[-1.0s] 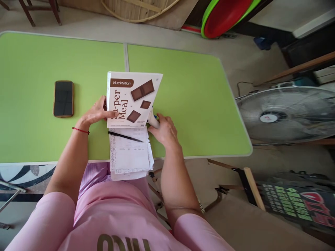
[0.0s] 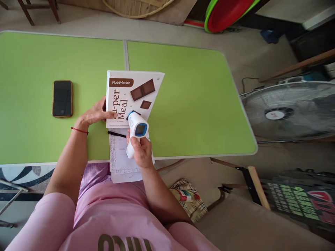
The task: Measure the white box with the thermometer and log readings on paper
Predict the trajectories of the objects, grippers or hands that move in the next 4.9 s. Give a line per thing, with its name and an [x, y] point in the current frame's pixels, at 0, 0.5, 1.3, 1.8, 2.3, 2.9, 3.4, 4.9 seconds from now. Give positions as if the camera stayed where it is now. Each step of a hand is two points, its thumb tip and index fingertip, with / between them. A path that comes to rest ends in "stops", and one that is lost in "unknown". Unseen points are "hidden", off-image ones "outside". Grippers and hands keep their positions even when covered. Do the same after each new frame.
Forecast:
white Su-per Meal box: [133, 98] [134, 97] [133, 97] [134, 98] [133, 97] [134, 81] [135, 87] [135, 87]
white and blue infrared thermometer: [136, 132] [136, 132] [139, 132] [143, 132] [159, 118] [153, 123] stops
black pen: [119, 135] [119, 135] [119, 135] [119, 135] [119, 135] [119, 135] [134, 126] [134, 129]
left hand: [117, 117]/[116, 104] [118, 118]/[118, 104] [119, 117]/[119, 104] [118, 118]/[117, 103] [119, 115]/[115, 105] [118, 110]/[112, 91] [113, 123]/[108, 92] unknown

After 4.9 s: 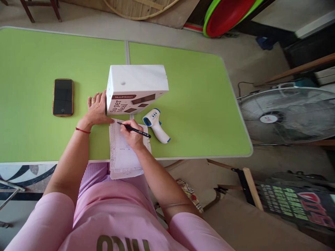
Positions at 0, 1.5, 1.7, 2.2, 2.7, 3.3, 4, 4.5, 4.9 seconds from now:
black pen: [135, 130] [137, 130] [137, 129] [139, 129] [136, 129] [163, 146] [153, 158] [164, 147] [134, 139]
right hand: [119, 125]/[122, 127] [122, 125]/[123, 126] [123, 124]/[124, 126] [123, 124]/[125, 126] [122, 124]/[124, 126] [152, 131]/[150, 126] [150, 156]/[148, 146] [143, 140]/[143, 132] [128, 136]/[126, 130]

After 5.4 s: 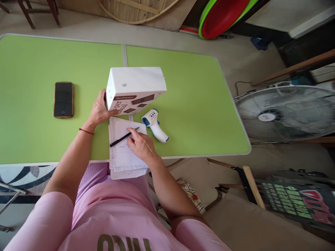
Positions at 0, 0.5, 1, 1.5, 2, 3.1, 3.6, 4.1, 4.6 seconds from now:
white Su-per Meal box: [135, 90] [127, 95] [127, 98] [128, 98] [128, 97] [127, 97] [127, 97] [130, 85] [133, 90]
white and blue infrared thermometer: [154, 124] [154, 124] [163, 119] [134, 130] [135, 129] [147, 129] [156, 120] [156, 127] [156, 127]
black pen: [124, 137] [124, 137] [124, 137] [124, 137] [124, 137] [124, 137] [124, 137] [123, 137] [168, 128]
left hand: [120, 113]/[111, 93] [117, 110]/[115, 103] [116, 116]/[113, 99] [116, 117]/[112, 99] [116, 117]/[113, 100] [116, 115]/[112, 99] [116, 114]/[110, 103] [117, 111]/[109, 88] [111, 124]/[107, 94]
right hand: [129, 137]/[125, 130] [130, 139]/[126, 132] [152, 129]/[155, 122] [127, 131]/[124, 130] [128, 131]/[124, 131] [138, 135]/[137, 137] [149, 128]/[157, 120] [139, 131]/[133, 126] [135, 124]/[136, 127]

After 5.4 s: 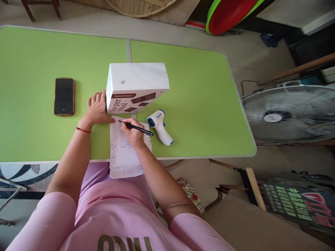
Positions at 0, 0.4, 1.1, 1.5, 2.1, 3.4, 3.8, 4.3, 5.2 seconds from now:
black pen: [136, 128] [135, 127] [136, 128] [135, 128] [137, 128] [139, 128] [138, 128] [149, 133] [131, 141]
left hand: [112, 123]/[109, 92] [112, 122]/[109, 92] [112, 122]/[109, 92] [112, 122]/[109, 92] [112, 122]/[108, 92] [111, 122]/[108, 92] [112, 122]/[109, 92] [112, 121]/[109, 92] [122, 106]/[115, 95]
right hand: [120, 123]/[120, 124] [120, 123]/[120, 124] [120, 123]/[120, 125] [120, 124]/[120, 124] [120, 123]/[121, 123] [122, 123]/[123, 124] [121, 122]/[123, 124] [129, 120]/[128, 121] [139, 136]/[133, 132]

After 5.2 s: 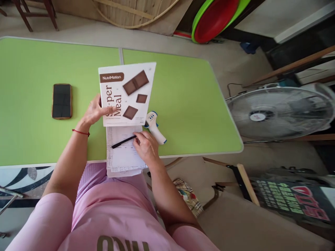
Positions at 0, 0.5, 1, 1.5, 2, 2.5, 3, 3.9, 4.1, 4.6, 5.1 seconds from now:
white Su-per Meal box: [126, 95] [124, 102] [126, 102] [126, 101] [126, 101] [126, 102] [125, 102] [127, 92] [130, 92] stops
white and blue infrared thermometer: [153, 126] [151, 124] [134, 135] [133, 132] [131, 131] [140, 128] [157, 119] [151, 125] stops
black pen: [126, 141] [118, 144] [118, 144] [118, 144] [118, 144] [118, 144] [118, 144] [123, 139] [151, 121] [131, 127] [129, 128]
left hand: [117, 109]/[111, 99] [118, 118]/[116, 105] [117, 118]/[113, 105] [120, 119]/[115, 107] [118, 119]/[114, 106] [116, 118]/[112, 105] [113, 120]/[110, 104] [114, 119]/[106, 91] [110, 128]/[105, 96] [111, 128]/[105, 96] [110, 125]/[103, 97]
right hand: [135, 138]/[130, 134] [149, 132]/[153, 125] [128, 141]/[125, 138] [126, 136]/[122, 135] [124, 136]/[122, 137] [128, 138]/[130, 135] [150, 127]/[156, 118] [133, 138]/[129, 139] [136, 130]/[139, 130] [118, 125]/[119, 126] [117, 126]/[118, 127]

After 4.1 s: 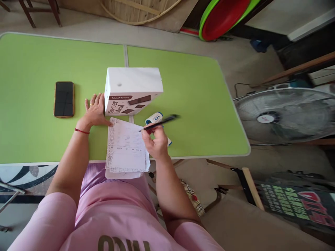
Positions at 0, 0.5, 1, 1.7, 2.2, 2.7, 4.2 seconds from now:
black pen: [160, 123] [136, 128] stops
right hand: [139, 129]/[141, 130] [121, 125]/[121, 125] stops

